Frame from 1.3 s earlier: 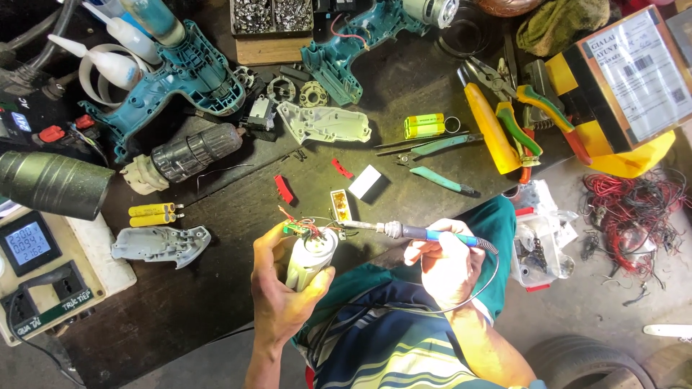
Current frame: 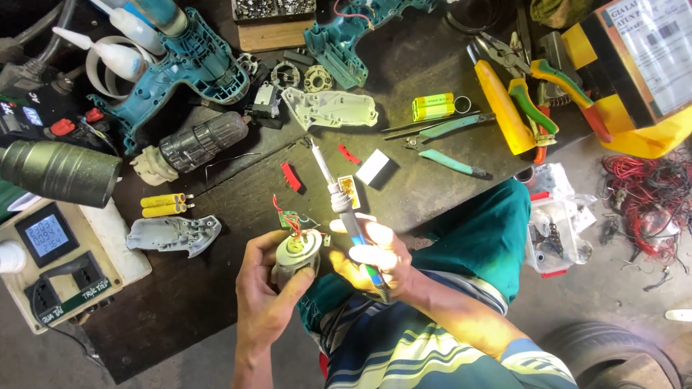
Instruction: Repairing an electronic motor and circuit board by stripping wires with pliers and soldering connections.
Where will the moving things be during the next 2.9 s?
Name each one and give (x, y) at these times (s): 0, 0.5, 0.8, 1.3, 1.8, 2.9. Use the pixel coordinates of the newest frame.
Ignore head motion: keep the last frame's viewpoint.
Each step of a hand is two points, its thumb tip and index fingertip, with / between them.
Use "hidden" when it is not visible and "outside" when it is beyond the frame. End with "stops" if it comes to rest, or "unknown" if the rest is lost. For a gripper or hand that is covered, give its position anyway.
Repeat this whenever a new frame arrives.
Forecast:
soldering iron with blue handle: (348, 219) (345, 212) (345, 212) (349, 218) (351, 225) (402, 226)
left hand: (312, 271)/(289, 236) (302, 267)/(275, 240) (307, 258)/(276, 232) (335, 277)/(316, 268) (340, 270)/(318, 251) (331, 220)/(314, 236)
right hand: (338, 261)/(356, 245) (330, 234)/(347, 233) (335, 234)/(347, 234) (336, 251)/(350, 245) (342, 273)/(354, 249) (420, 235)/(392, 242)

